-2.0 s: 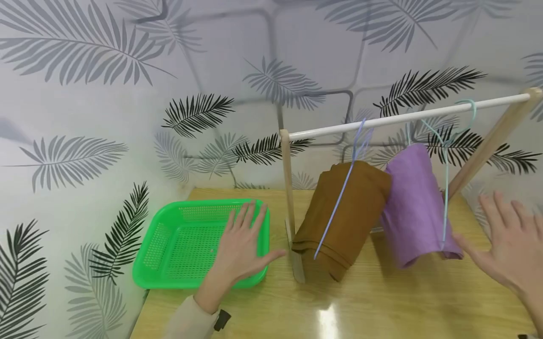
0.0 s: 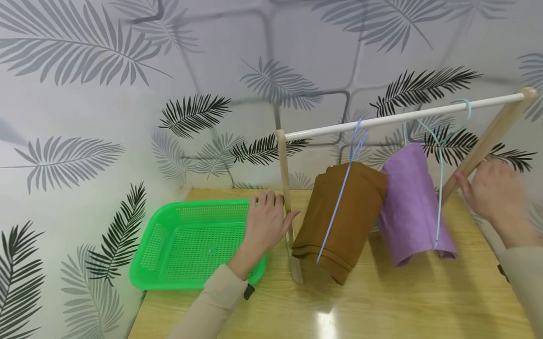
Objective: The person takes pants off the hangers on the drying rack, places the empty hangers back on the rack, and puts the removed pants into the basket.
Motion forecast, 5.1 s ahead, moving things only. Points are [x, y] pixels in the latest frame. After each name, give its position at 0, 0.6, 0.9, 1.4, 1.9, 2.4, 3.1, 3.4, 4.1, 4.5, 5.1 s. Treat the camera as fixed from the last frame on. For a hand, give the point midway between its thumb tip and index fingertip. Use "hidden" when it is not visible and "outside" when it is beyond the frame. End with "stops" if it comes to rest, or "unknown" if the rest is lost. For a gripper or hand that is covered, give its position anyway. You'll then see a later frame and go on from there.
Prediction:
wooden drying rack with white rail: [406, 117] [405, 117] [403, 118] [401, 118] [395, 117] [390, 115] [384, 114] [382, 112] [378, 111] stops
left hand: [288, 204] [287, 204] [286, 204] [285, 204] [280, 200] [276, 197] [272, 192] [271, 191] [268, 189] stops
right hand: [456, 175] [457, 177] [457, 177] [455, 178] [454, 178] [450, 180] [445, 181] [444, 182] [440, 182] stops

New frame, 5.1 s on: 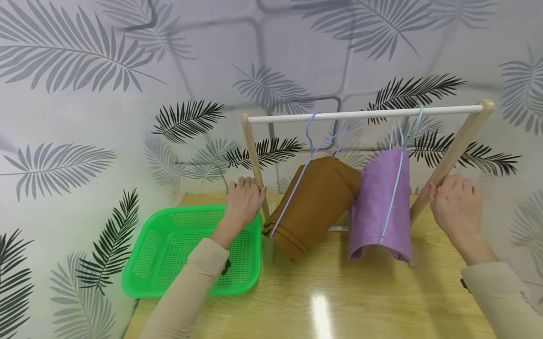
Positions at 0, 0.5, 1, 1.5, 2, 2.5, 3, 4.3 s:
right hand: [427, 185] [426, 187] [423, 189] [410, 194] [369, 199] [336, 199] [307, 199] [294, 198]

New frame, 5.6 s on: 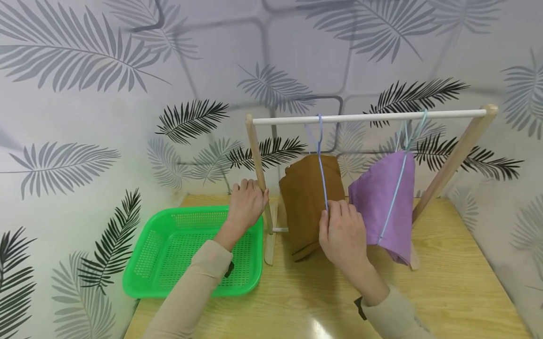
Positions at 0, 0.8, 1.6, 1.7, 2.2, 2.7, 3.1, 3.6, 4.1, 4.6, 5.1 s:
brown folded pants: [310, 205] [307, 207] [308, 213] [309, 214] [310, 218] [313, 218] [316, 217] [319, 220] [319, 230] [320, 235] [322, 235]
lavender-blue wire hanger: [321, 165] [321, 166] [323, 165] [324, 165] [324, 165] [328, 162] [333, 160] [337, 163] [336, 175] [332, 183] [338, 184]
right hand: [323, 206] [334, 205] [339, 203] [340, 203] [343, 201] [348, 200] [353, 201] [357, 210] [355, 221] [352, 231] [353, 232]

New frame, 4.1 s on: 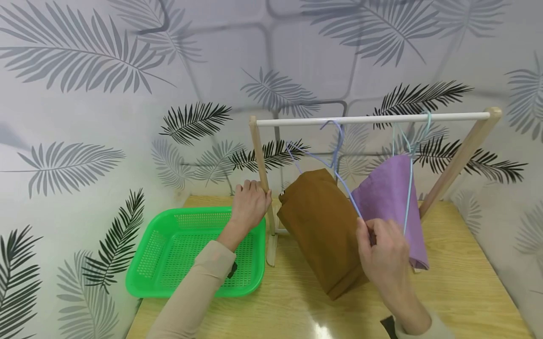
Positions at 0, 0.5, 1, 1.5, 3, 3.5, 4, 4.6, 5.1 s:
lavender-blue wire hanger: [339, 176] [335, 184] [341, 185] [344, 186] [342, 185] [340, 185] [341, 185] [344, 182] [347, 182]
left hand: [266, 190] [266, 190] [268, 196] [278, 206] [299, 222] [302, 217] [307, 220] [308, 219] [306, 215]
right hand: [357, 223] [354, 232] [355, 233] [358, 234] [355, 233] [352, 233] [353, 233] [357, 232] [359, 233]

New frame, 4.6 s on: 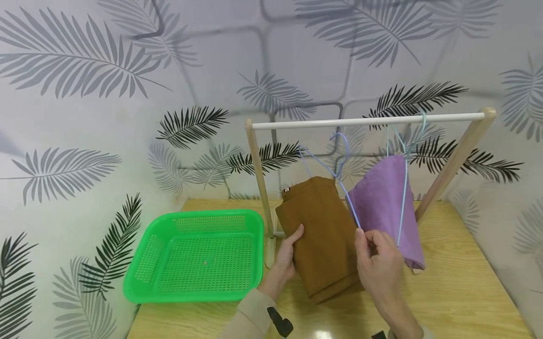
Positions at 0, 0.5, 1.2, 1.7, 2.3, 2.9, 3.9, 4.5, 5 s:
brown folded pants: [320, 236] [320, 236] [313, 229] [311, 220] [309, 213] [310, 212] [308, 215] [304, 231] [301, 244]
left hand: [306, 221] [304, 217] [298, 205] [294, 198] [290, 190] [288, 189] [287, 190] [281, 201] [280, 209]
right hand: [355, 234] [356, 235] [355, 235] [357, 235] [359, 238] [364, 241] [364, 243] [360, 237] [357, 233]

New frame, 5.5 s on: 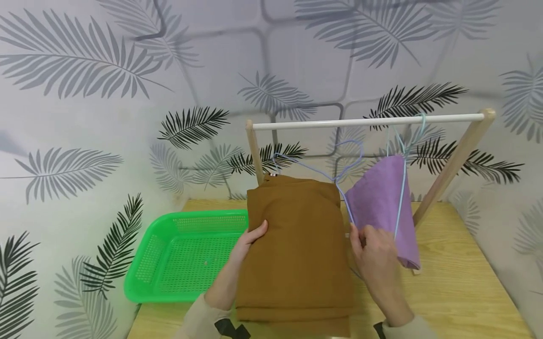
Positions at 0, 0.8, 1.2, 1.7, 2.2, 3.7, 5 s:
brown folded pants: [295, 252] [259, 269] [228, 269] [205, 262] [196, 251] [199, 240] [195, 249]
left hand: [272, 216] [249, 239] [219, 239] [201, 230] [196, 218] [200, 208] [188, 224]

